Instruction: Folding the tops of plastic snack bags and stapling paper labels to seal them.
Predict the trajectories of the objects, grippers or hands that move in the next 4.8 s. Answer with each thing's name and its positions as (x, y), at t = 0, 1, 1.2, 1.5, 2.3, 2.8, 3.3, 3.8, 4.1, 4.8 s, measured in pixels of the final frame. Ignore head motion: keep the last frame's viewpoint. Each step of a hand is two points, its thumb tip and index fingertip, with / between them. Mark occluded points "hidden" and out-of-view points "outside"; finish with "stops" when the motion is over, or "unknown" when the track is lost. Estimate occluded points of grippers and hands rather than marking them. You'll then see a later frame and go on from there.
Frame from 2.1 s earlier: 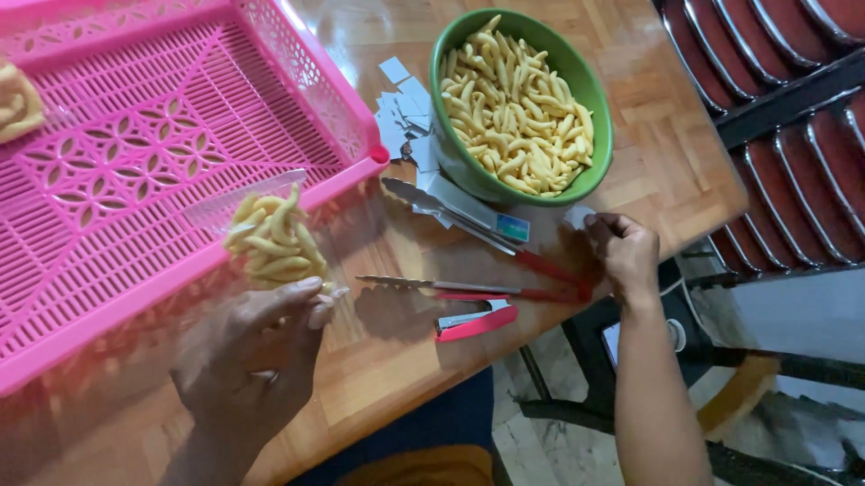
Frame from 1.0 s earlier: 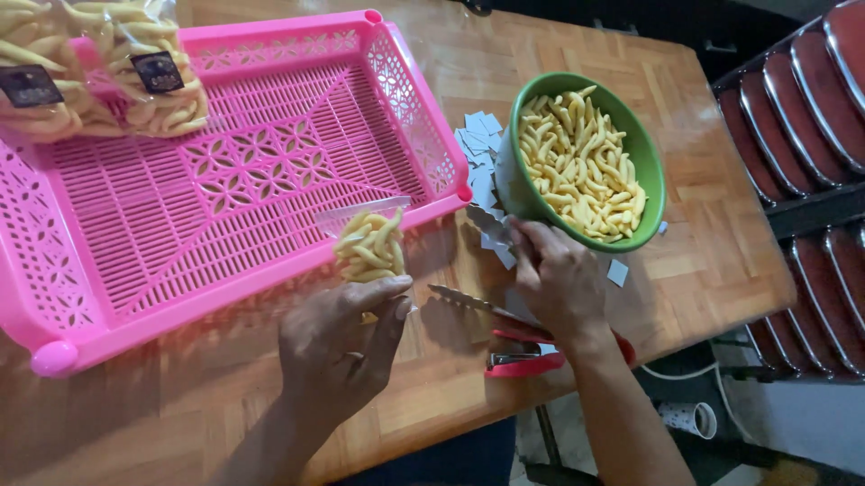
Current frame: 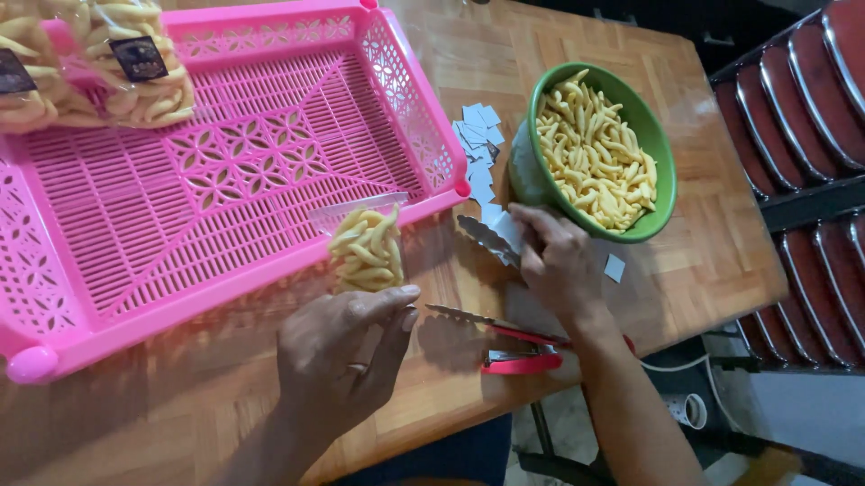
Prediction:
small dark printed label with white back: hidden hidden hidden (472, 308) (445, 306) (451, 330) (439, 327) (438, 328) (436, 330) (453, 327)
left hand: (407, 313)/(412, 297) (372, 298)/(346, 274) (309, 284)/(316, 259) (447, 350)/(441, 304) (433, 324)/(434, 280) (455, 335)/(447, 321) (449, 335)/(439, 313) (454, 338)/(442, 316) (455, 339)/(440, 315) (458, 332)/(452, 323)
right hand: (521, 229)/(512, 207) (491, 188)/(492, 191) (510, 199)/(507, 198) (499, 312)/(491, 313) (453, 331)/(454, 326) (473, 343)/(464, 342) (460, 346)/(459, 339) (458, 347)/(457, 342) (459, 342)/(454, 337) (454, 334)/(455, 336)

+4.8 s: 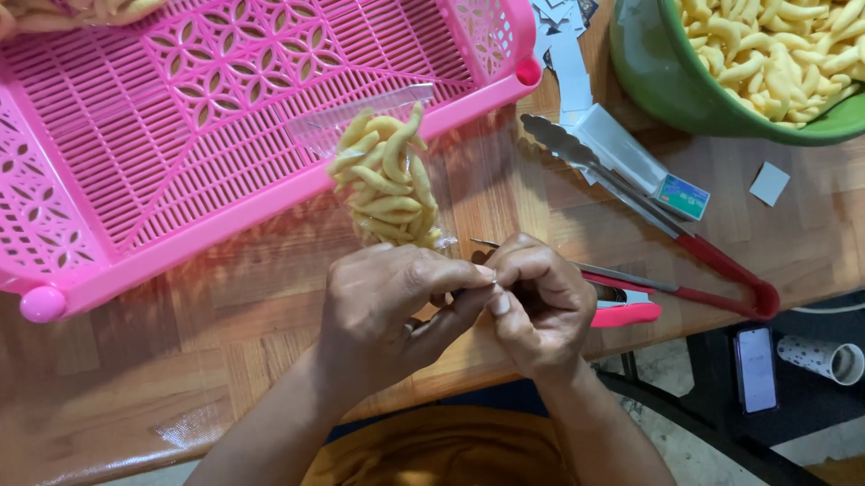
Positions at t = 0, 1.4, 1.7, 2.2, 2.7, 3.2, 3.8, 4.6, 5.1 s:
small dark printed label with white back: (489, 282) (490, 274) (472, 268) (465, 264) (463, 263) (464, 263) (480, 260) (493, 249) (502, 252)
left hand: (493, 291)/(482, 282) (485, 281)/(484, 270) (484, 274)/(477, 262) (480, 270)/(469, 251) (481, 275)/(466, 243) (480, 277)/(468, 245) (482, 282)/(481, 269) (496, 285)/(493, 264) (482, 277)/(490, 265)

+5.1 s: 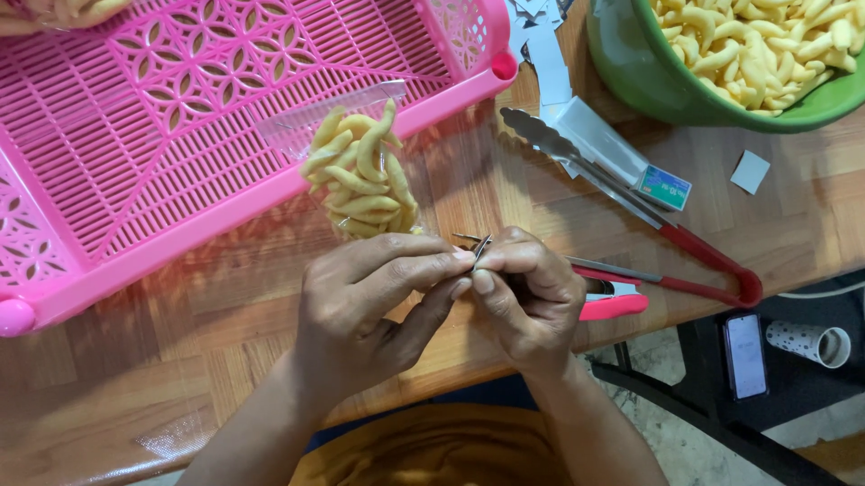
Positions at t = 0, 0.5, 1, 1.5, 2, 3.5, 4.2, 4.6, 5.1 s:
small dark printed label with white back: (480, 250) (465, 247) (458, 250) (460, 253) (460, 259) (434, 259) (434, 266) (464, 283) (480, 301)
left hand: (458, 276)/(467, 263) (462, 275)/(459, 264) (453, 268)/(453, 258) (458, 269)/(454, 260) (454, 272)/(451, 263) (413, 256)/(409, 245) (416, 262)/(417, 253) (436, 287)/(445, 273) (453, 309)/(456, 301)
right hand: (480, 275)/(478, 273) (482, 277)/(480, 275) (492, 305)/(479, 268) (492, 265)/(479, 263) (527, 259)/(502, 254) (831, 204)/(831, 204) (785, 191)/(779, 199) (571, 304)/(573, 252) (495, 298)/(506, 295)

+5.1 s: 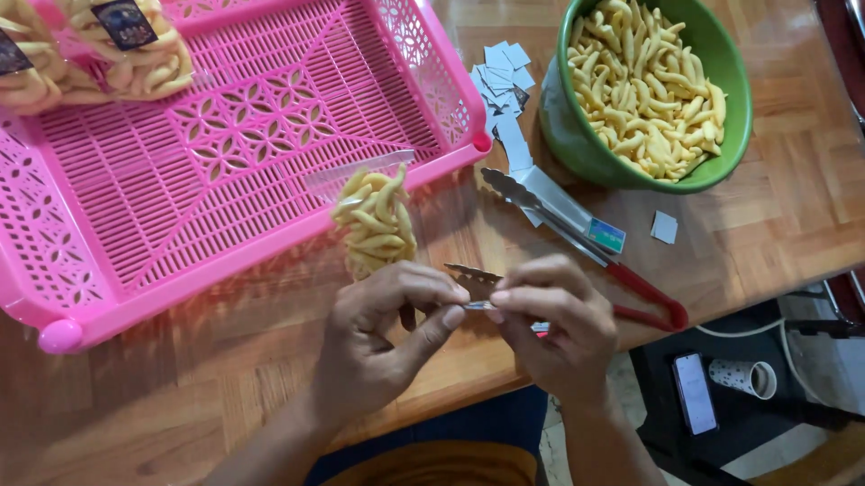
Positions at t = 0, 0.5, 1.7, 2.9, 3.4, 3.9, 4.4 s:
small dark printed label with white back: (477, 305) (486, 311) (451, 300) (383, 255) stops
left hand: (459, 310)/(461, 303) (479, 330)/(462, 310) (435, 296)/(436, 301) (353, 257)/(330, 246) (351, 252)/(328, 257) stops
right hand: (487, 306)/(496, 300) (500, 312)/(507, 314) (458, 303)/(453, 284) (398, 256)/(401, 256) (395, 257)/(399, 259) stops

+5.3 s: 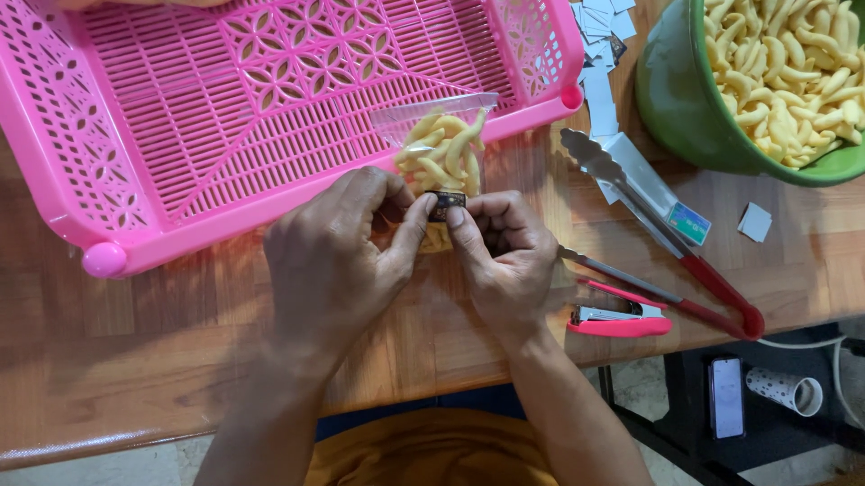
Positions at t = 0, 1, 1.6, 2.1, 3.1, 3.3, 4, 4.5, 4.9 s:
small dark printed label with white back: (445, 204) (445, 200) (451, 197) (454, 193) (460, 194) (460, 193) (462, 189) stops
left hand: (430, 198)/(398, 209) (429, 193)/(400, 204) (429, 198)/(423, 190) (438, 205)/(437, 187) (434, 205)/(423, 200) (431, 210)/(423, 210) (429, 210)/(423, 213) (448, 206)/(448, 178) (440, 203)/(443, 170)
right hand: (454, 212)/(462, 220) (453, 206)/(461, 209) (457, 204)/(464, 206) (458, 202)/(465, 206) (464, 207)/(477, 205) (469, 202)/(475, 205) (471, 193)/(483, 197) (478, 195)/(489, 200) (476, 207)/(488, 185)

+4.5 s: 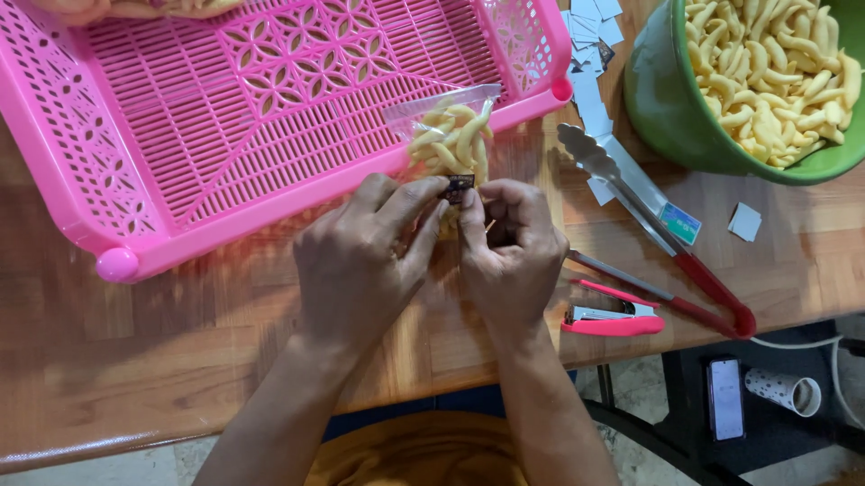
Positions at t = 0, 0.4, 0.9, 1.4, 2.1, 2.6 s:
small clear bag of yellow snacks: (449, 150) (449, 150) (449, 150) (480, 147) (469, 174) (411, 198)
small dark printed label with white back: (459, 188) (457, 188) (459, 187) (461, 182) (475, 200) (466, 219)
left hand: (441, 206)/(440, 178) (434, 203)/(434, 170) (430, 200)/(422, 173) (434, 204)/(434, 185) (439, 211)/(405, 163) (469, 240)/(437, 186)
right hand: (470, 194)/(481, 198) (469, 205)/(479, 182) (472, 210)/(484, 184) (468, 212)/(474, 187) (455, 228)/(542, 134) (509, 236)/(530, 149)

